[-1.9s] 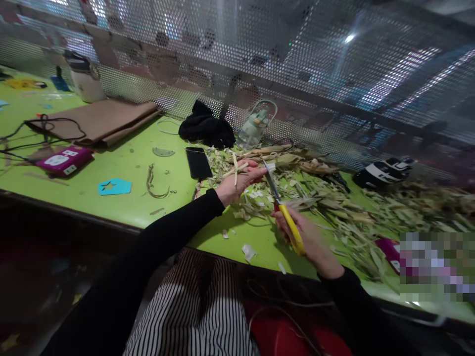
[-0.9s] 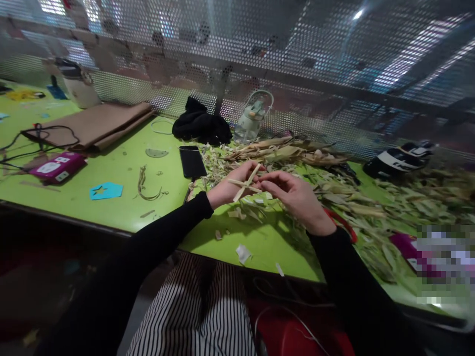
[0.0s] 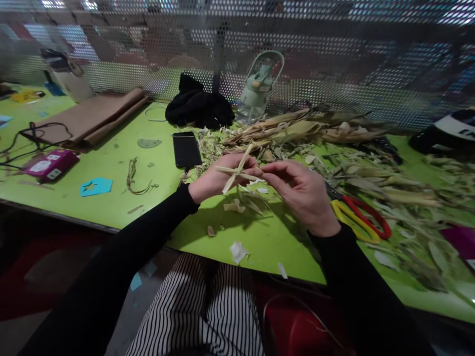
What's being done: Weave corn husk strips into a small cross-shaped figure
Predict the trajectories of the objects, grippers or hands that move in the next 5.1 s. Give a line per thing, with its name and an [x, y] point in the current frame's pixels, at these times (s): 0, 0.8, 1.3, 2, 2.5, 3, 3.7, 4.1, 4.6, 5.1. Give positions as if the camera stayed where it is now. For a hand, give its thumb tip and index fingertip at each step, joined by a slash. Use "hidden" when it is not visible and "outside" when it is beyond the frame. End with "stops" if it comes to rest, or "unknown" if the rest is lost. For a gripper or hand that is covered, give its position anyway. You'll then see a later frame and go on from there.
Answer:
cross of corn husk strips: [237, 172] [231, 162] [234, 165] [238, 170] [240, 173] [255, 187] [254, 174] [250, 171] [241, 174] [241, 178]
small pale corn husk piece: hidden hidden hidden hidden hidden [261, 185] [271, 177] [271, 177] [263, 173] [262, 175]
left hand: [272, 175]/[257, 175] [259, 185]/[251, 182] [268, 178]/[255, 180] [260, 179]/[254, 183] [266, 181]/[255, 180] [252, 181]/[255, 178] [274, 183]/[262, 176] [270, 180]/[266, 170] [264, 172]/[257, 166] [258, 173]/[254, 177]
right hand: [261, 173]/[258, 169] [262, 183]/[251, 179] [260, 176]/[257, 171] [259, 178]/[254, 177] [259, 175]/[259, 173] [255, 175]/[261, 179] [264, 177]/[270, 180] [267, 181]/[274, 186] [259, 174]/[264, 163] [258, 175]/[262, 170]

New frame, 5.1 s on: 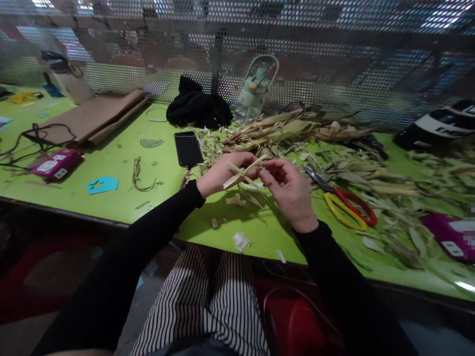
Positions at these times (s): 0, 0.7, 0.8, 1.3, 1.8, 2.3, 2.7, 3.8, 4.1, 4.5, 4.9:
cross of corn husk strips: [242, 174] [247, 182] [248, 191] [253, 216] stops
small pale corn husk piece: [261, 171] [258, 178] [257, 175] [259, 177] [264, 193] [260, 187] stops
left hand: [258, 169]/[254, 173] [249, 177]/[253, 174] [237, 174]/[256, 160] [264, 165]/[260, 171] [258, 180]/[259, 167] [264, 174]/[260, 179] [266, 174]/[259, 180] [265, 174]/[260, 179] [264, 175]/[261, 178] [258, 180]/[257, 184] [265, 178]/[261, 181]
right hand: [258, 171]/[261, 166] [255, 174]/[258, 176] [260, 169]/[263, 172] [261, 169]/[265, 172] [259, 175]/[257, 173] [268, 171]/[266, 171] [266, 177]/[258, 174] [267, 175]/[265, 175] [269, 175]/[264, 174] [262, 185]/[253, 181] [265, 182]/[260, 176]

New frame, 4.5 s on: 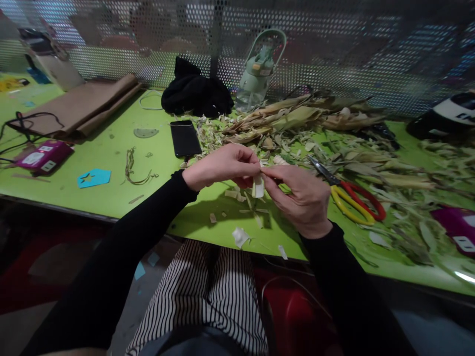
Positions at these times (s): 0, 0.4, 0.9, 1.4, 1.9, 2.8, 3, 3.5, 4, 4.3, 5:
small pale corn husk piece: [258, 185] [260, 183] [260, 184] [261, 184] [262, 183] [263, 182] [264, 181] [262, 182] [269, 180] [266, 181] [266, 171]
left hand: [259, 171]/[258, 176] [268, 169]/[263, 173] [269, 169]/[263, 176] [266, 170]/[260, 177] [270, 168]/[261, 175] [270, 171]/[264, 175] [267, 168]/[260, 175] [265, 173]/[263, 179] [272, 170]/[265, 174] [276, 170]/[265, 176] [269, 165]/[266, 169]
right hand: [264, 177]/[254, 173] [267, 174]/[262, 168] [268, 171]/[267, 170] [268, 176]/[258, 175] [269, 171]/[268, 169] [268, 171]/[267, 168] [270, 171]/[269, 169] [269, 174]/[262, 171] [272, 170]/[270, 167] [273, 172]/[269, 170] [271, 169]/[268, 164]

